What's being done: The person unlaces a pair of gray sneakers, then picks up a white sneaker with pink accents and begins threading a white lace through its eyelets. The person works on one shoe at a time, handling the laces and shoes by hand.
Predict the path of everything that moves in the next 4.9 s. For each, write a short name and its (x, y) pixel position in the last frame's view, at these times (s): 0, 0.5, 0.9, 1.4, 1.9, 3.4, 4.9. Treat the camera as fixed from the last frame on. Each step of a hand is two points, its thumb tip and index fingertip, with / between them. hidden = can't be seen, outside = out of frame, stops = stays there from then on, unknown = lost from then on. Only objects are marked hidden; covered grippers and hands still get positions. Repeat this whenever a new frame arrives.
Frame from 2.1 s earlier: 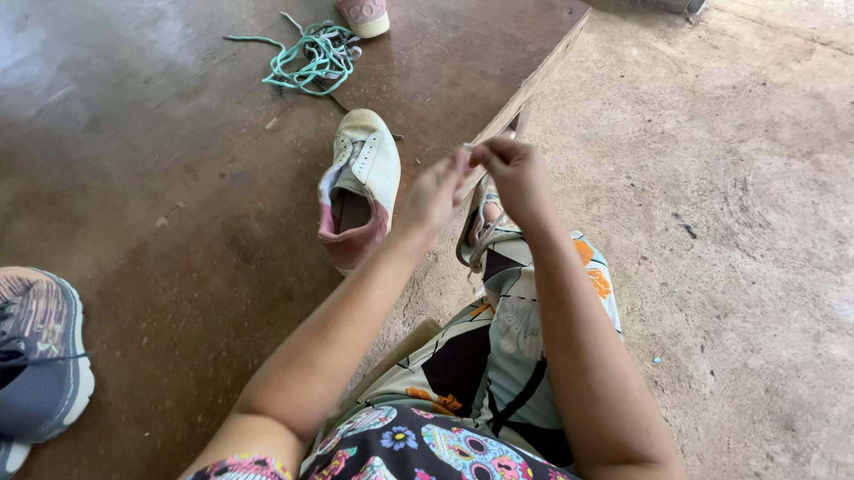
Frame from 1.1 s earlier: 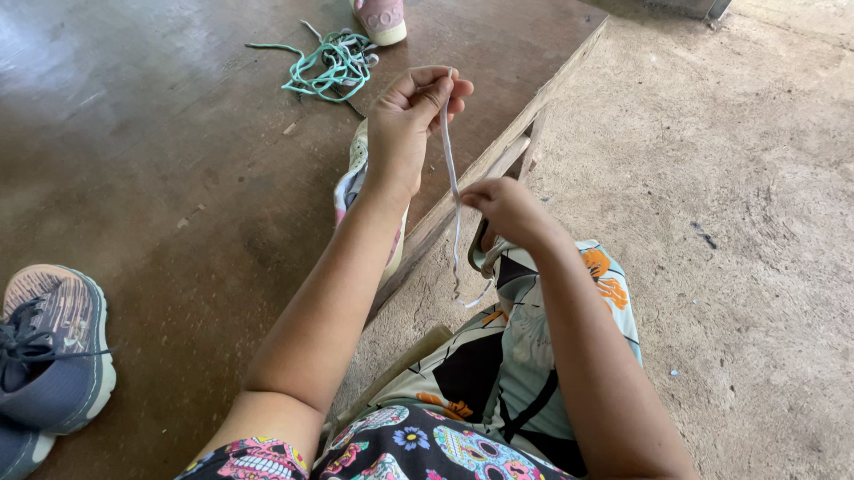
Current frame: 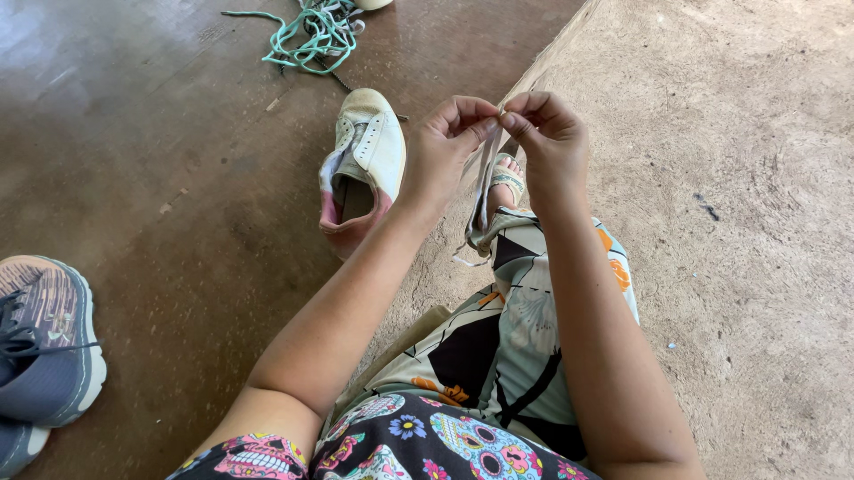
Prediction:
white shoelace: (480, 200) (481, 199) (484, 198) (469, 184) (350, 101) (330, 108) (328, 87)
left hand: (492, 122)/(495, 116) (494, 126)/(497, 119) (499, 125)/(498, 118) (472, 98)/(478, 99) outside (148, 47)/(161, 78) (184, 62)/(216, 94)
right hand: (504, 117)/(510, 111) (504, 120)/(510, 112) (503, 123)/(504, 114) (460, 137)/(450, 139) (440, 176)/(440, 199) (478, 165)/(474, 187) (546, 112)/(540, 97)

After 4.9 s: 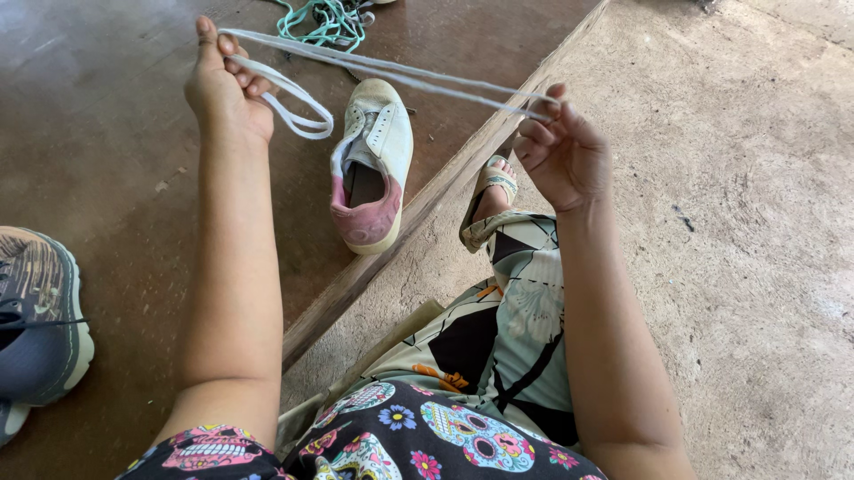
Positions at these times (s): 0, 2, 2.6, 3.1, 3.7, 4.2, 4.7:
white shoelace: (347, 60) (368, 108) (374, 101) (402, 128) (416, 73) (409, 75) (404, 69)
white sneaker with pink heel: (372, 165) (372, 165) (372, 165) (352, 147) stops
left hand: (192, 19)/(224, 57) (230, 31)/(256, 49) (352, 54)/(370, 55) (345, 109)/(325, 112) (327, 102)/(335, 108) (329, 106)/(340, 108) (333, 104)/(342, 111)

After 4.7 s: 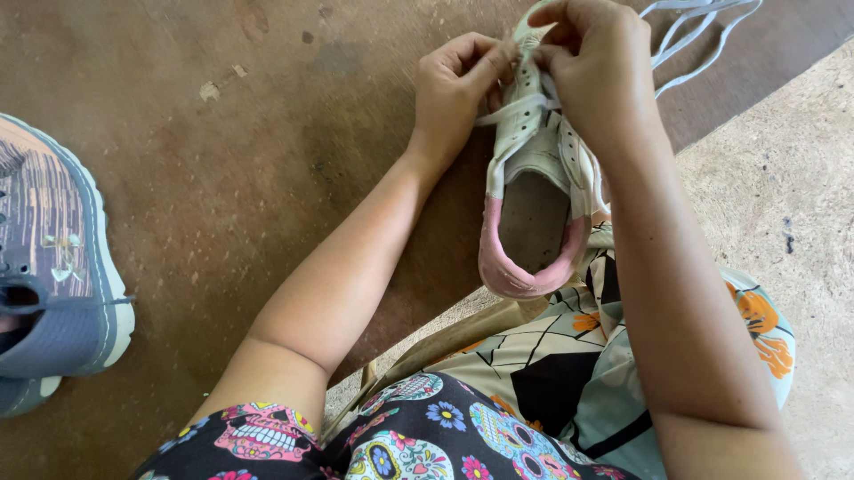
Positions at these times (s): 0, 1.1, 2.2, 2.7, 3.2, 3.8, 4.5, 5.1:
white shoelace: (674, 37) (718, 43) (702, 70) (697, 67) (716, 74) (687, 52) (720, 56) (686, 54)
white sneaker with pink heel: (538, 157) (538, 166) (567, 182) stops
left hand: (509, 50)/(514, 62) (500, 31)/(514, 48) (669, 3)/(638, 22) (585, 68)/(578, 61) (627, 93)/(614, 83) (530, 93)/(540, 78) (649, 95)/(662, 67) (598, 51)/(608, 43)
right hand: (545, 49)/(538, 21) outside (622, 121)/(626, 95) (615, 111)/(629, 107) (607, 125)/(617, 92) (595, 121)/(594, 103) (653, 85)/(656, 83) (610, 100)/(630, 74)

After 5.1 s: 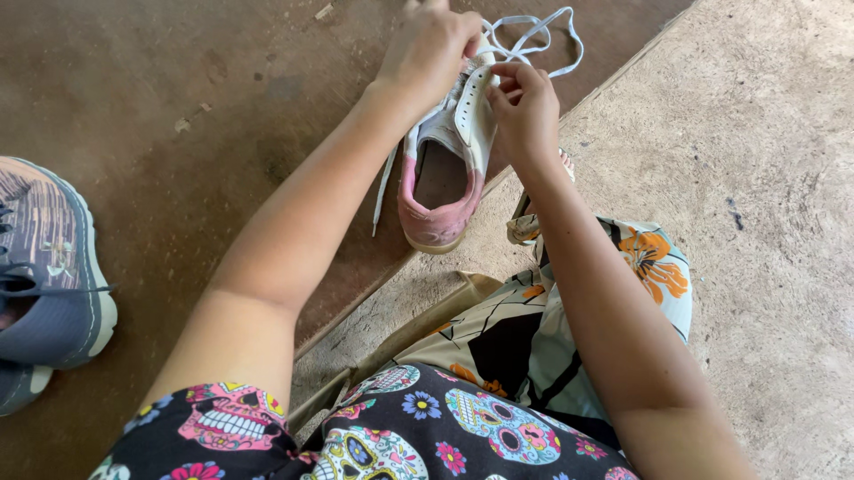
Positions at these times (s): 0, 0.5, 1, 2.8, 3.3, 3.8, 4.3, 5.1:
white shoelace: (520, 43) (523, 42) (481, 52) (452, 60) (464, 81) (494, 63) (497, 66) (478, 48)
left hand: (462, 52)/(464, 44) (463, 44)/(461, 35) outside/(329, 4) outside (473, 53)/(476, 42) (415, 73)/(414, 64) (410, 71)/(429, 77) (396, 54)/(430, 71)
right hand: (487, 87)/(497, 67) (448, 100)/(508, 59) (447, 109)/(487, 66) (450, 136)/(473, 85) (481, 61)/(476, 29) (720, 2)/outside (527, 29)/(521, 1) (480, 53)/(478, 41)

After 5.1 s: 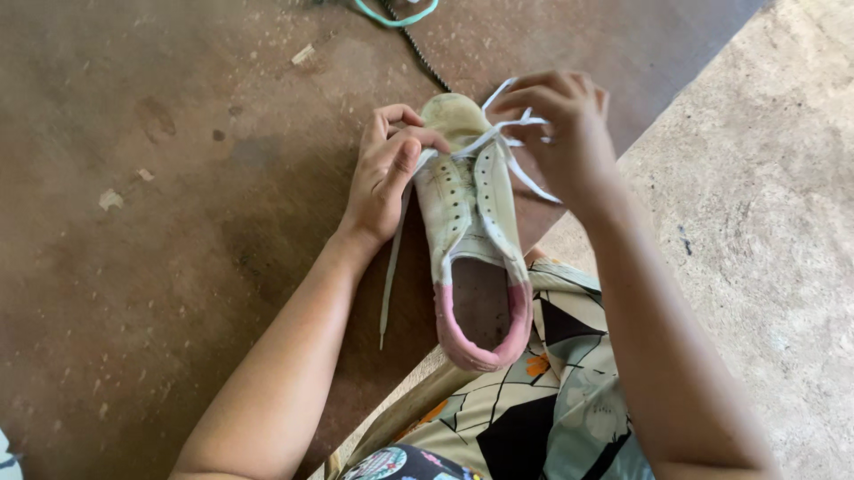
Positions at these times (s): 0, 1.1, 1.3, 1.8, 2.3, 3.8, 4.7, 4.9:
white shoelace: (507, 131) (564, 114) (501, 117) (515, 123) (588, 110) (580, 108) (554, 125) (543, 117)
white sneaker with pink heel: (472, 229) (471, 229) (475, 230) (480, 228) (483, 224) (471, 223) (473, 223) (470, 184)
left hand: (411, 145)/(441, 148) (393, 138)/(442, 148) (398, 136)/(439, 151) (412, 138)/(447, 149) (440, 150)/(451, 144) (444, 148)/(452, 134) (444, 157)/(422, 141) (426, 132)/(398, 125)
right hand: (502, 128)/(501, 112) (472, 153)/(475, 144) (510, 119)/(517, 121) (504, 133)/(502, 115) (478, 146)/(481, 140) (478, 147)/(476, 143) (606, 91)/(605, 90) (620, 86)/(614, 89)

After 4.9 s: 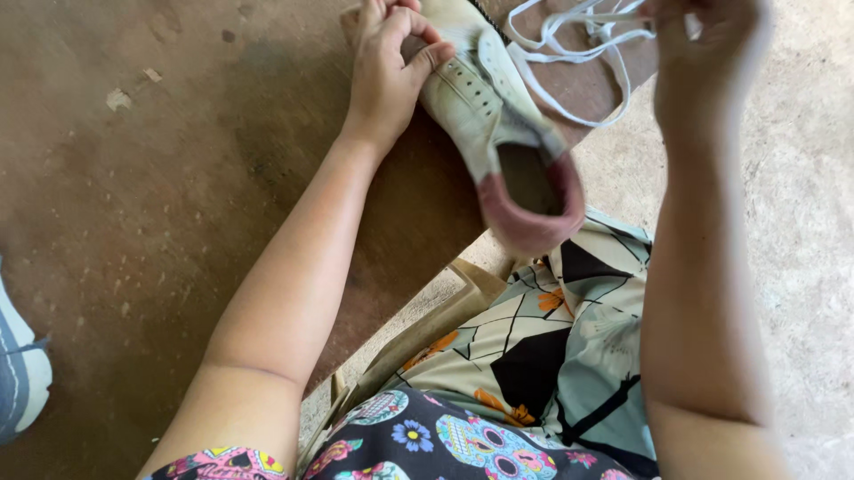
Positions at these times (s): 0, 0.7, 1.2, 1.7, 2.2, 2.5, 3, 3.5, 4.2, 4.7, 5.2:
white shoelace: (576, 47) (606, 23) (585, 28) (612, 44) (608, 55) (600, 61) (527, 76) (516, 76) (615, 91) (582, 66) (602, 41)
white sneaker with pink heel: (496, 117) (517, 90) (434, 45) (453, 82) (465, 90) (465, 103) (466, 105) (467, 105) (467, 101) (458, 86) (467, 59)
left hand: (458, 58)/(430, 50) (422, 46)/(395, 70) (477, 120)/(440, 116) (473, 41)/outside (459, 101)/(420, 46) (467, 106)/(468, 102) (472, 113)/(481, 110) (471, 117)/(479, 112) (469, 108)/(480, 108) (472, 113)/(479, 108) (506, 118)/(493, 114)
right hand: (658, 13)/(653, 14) (725, 39)/(707, 33) (625, 63)/(627, 56) (531, 98)/(524, 101) (523, 108)/(529, 99) (524, 112)/(525, 106) (527, 112)/(531, 115) (510, 110)/(514, 108) (509, 110)/(511, 109) (491, 108)/(511, 110) (509, 87)/(515, 104)

